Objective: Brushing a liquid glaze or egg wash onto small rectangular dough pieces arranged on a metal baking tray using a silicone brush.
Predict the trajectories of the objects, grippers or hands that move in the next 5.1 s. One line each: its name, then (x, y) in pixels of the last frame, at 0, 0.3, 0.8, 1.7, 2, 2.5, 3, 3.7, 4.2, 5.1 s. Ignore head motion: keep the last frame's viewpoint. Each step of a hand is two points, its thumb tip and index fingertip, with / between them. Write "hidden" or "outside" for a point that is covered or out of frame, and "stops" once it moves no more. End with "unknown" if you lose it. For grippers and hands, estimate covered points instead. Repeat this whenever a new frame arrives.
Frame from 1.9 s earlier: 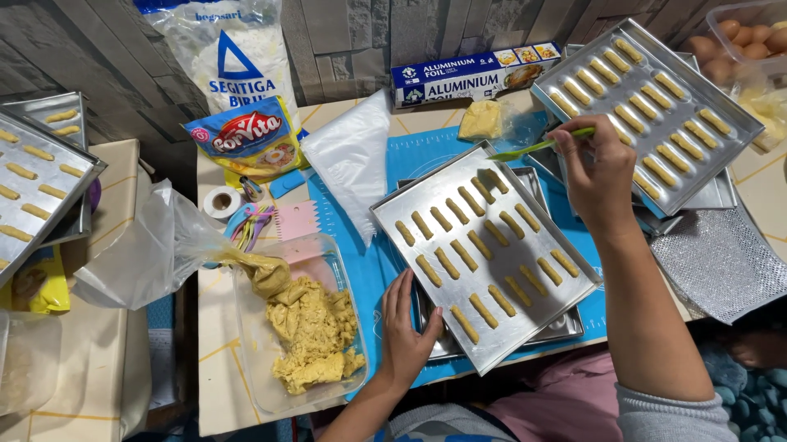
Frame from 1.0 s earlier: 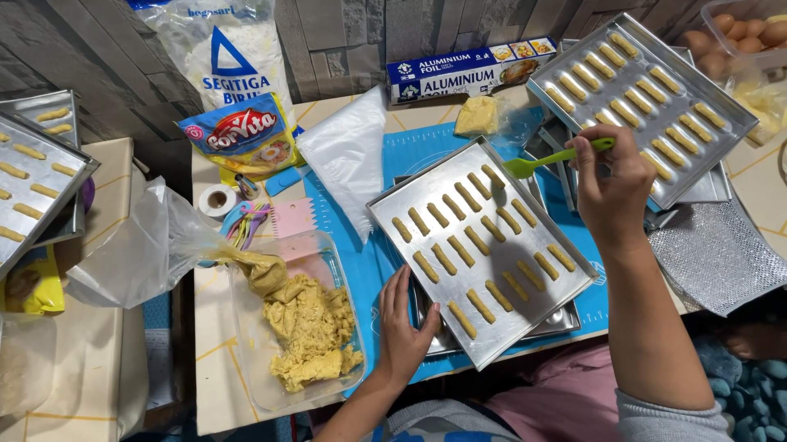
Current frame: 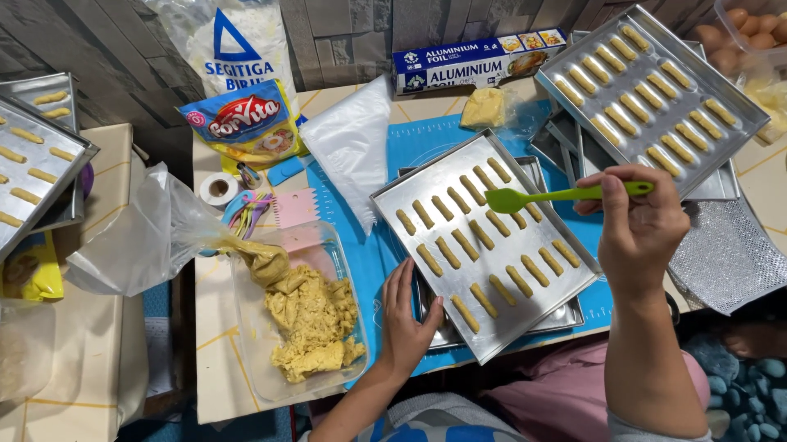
green silicone spatula: (566, 195) (493, 228) (462, 225) (466, 247) (465, 252) (503, 257) (475, 265) (460, 235) (489, 259) (478, 229)
right hand: (602, 179)/(610, 172) (525, 224)/(527, 208) (479, 220)/(479, 208) (477, 237)/(484, 221) (476, 247)/(486, 228) (526, 266)/(525, 247) (489, 271)/(485, 256) (480, 233)/(472, 226) (505, 241)/(499, 234) (497, 220)/(489, 215)

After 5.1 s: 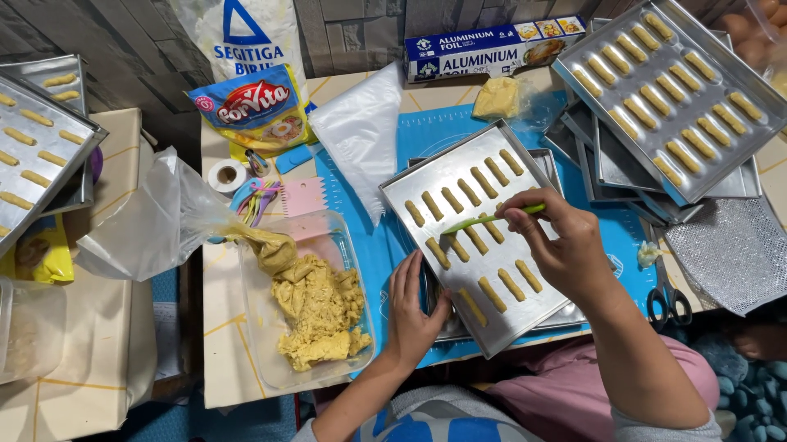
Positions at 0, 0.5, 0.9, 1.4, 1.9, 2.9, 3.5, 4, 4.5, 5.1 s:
green silicone spatula: (492, 219) (516, 221) (513, 249) (527, 228) (512, 221) (534, 252) (516, 235) (563, 243) (559, 219) (536, 209)
right hand: (512, 210)/(503, 204) (541, 219)/(538, 210) (529, 249)/(530, 237) (554, 217)/(555, 205) (540, 204)/(531, 194) (552, 258)/(555, 236) (541, 231)/(544, 214) (591, 241)/(589, 222) (589, 217)/(588, 201) (564, 209)/(565, 193)

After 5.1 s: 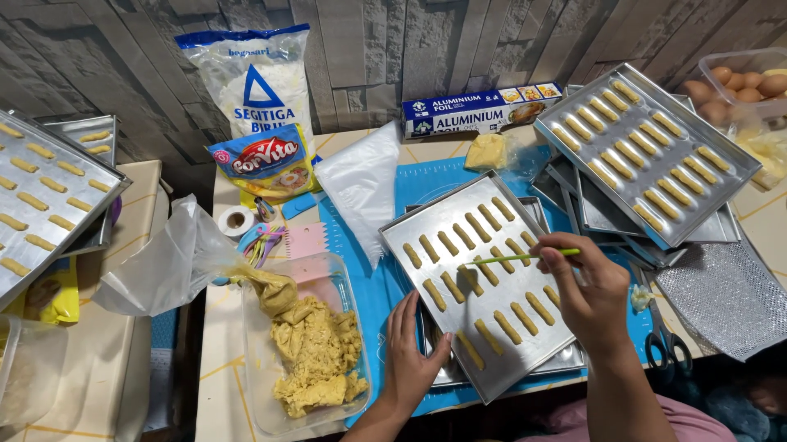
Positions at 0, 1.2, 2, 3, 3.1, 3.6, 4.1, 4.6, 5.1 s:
green silicone spatula: (519, 257) (519, 266) (518, 246) (532, 258) (541, 265) (580, 267) (550, 259) (538, 221) (539, 235)
right hand: (543, 257)/(543, 242) (549, 270)/(544, 261) (541, 238)/(539, 231) (561, 239)/(565, 228) (573, 246)/(576, 233) (625, 258)/(618, 242) (583, 243)/(577, 227) (561, 203)/(561, 196) (561, 209)/(562, 203)

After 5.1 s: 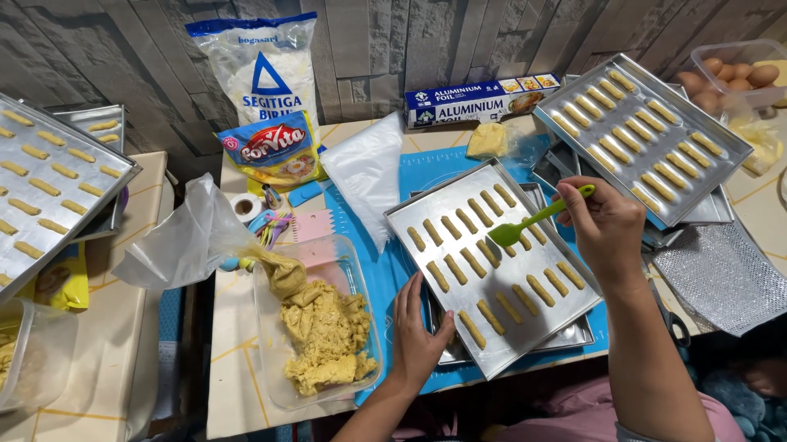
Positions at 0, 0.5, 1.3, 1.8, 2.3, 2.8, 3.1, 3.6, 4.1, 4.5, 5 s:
green silicone spatula: (541, 215) (566, 229) (563, 196) (560, 204) (601, 223) (599, 217) (583, 225) (586, 226) (564, 201) (587, 193) (615, 222)
right hand: (562, 189)/(563, 184) (592, 200)/(592, 195) (589, 173)/(588, 170) (584, 172)/(583, 172) (638, 197)/(634, 196) (630, 191)/(631, 190) (611, 197)/(611, 196) (616, 198)/(617, 197) (594, 180)/(592, 182) (622, 171)/(622, 169) (657, 201)/(652, 202)

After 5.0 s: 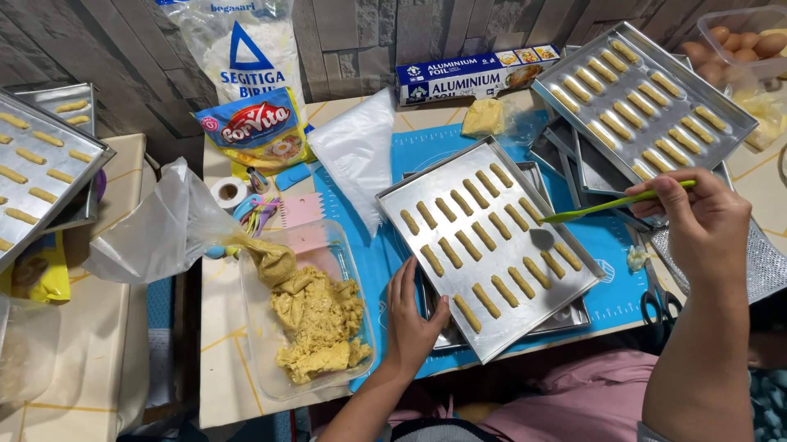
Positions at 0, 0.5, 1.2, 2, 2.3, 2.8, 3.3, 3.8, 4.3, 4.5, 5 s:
green silicone spatula: (615, 203) (600, 196) (575, 172) (598, 190) (607, 197) (546, 275) (496, 278) (511, 277) (506, 294) (533, 297) (536, 328)
right hand: (658, 180)/(654, 182) (637, 168)/(633, 172) (602, 153)/(608, 145) (621, 166)/(627, 160) (636, 175)/(641, 169) (589, 284)/(585, 265) (514, 286)/(509, 268) (531, 281)/(532, 263) (522, 280)/(526, 261) (552, 281)/(557, 265) (573, 339)/(560, 314)

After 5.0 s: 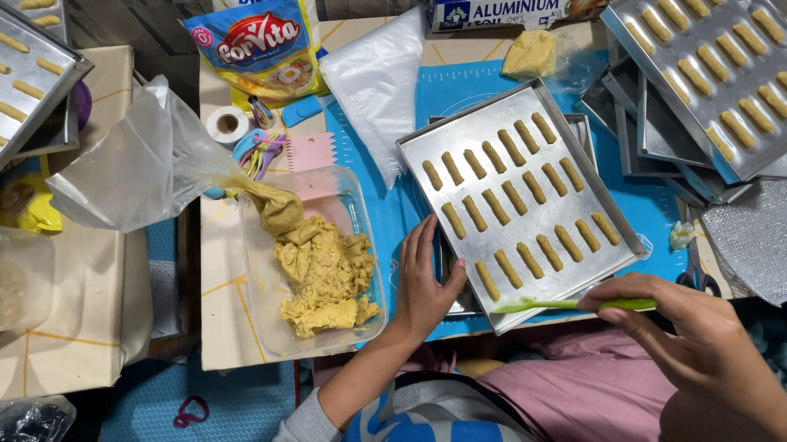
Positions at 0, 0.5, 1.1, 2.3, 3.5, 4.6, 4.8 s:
green silicone spatula: (571, 304) (582, 255) (598, 249) (595, 282) (636, 228) (650, 251) (636, 274)
right hand: (613, 321)/(601, 292) (622, 270)/(622, 247) (634, 237)/(645, 223) (632, 271)/(640, 249) (694, 234)/(687, 216) (707, 248)/(693, 236) (689, 268)/(678, 257)

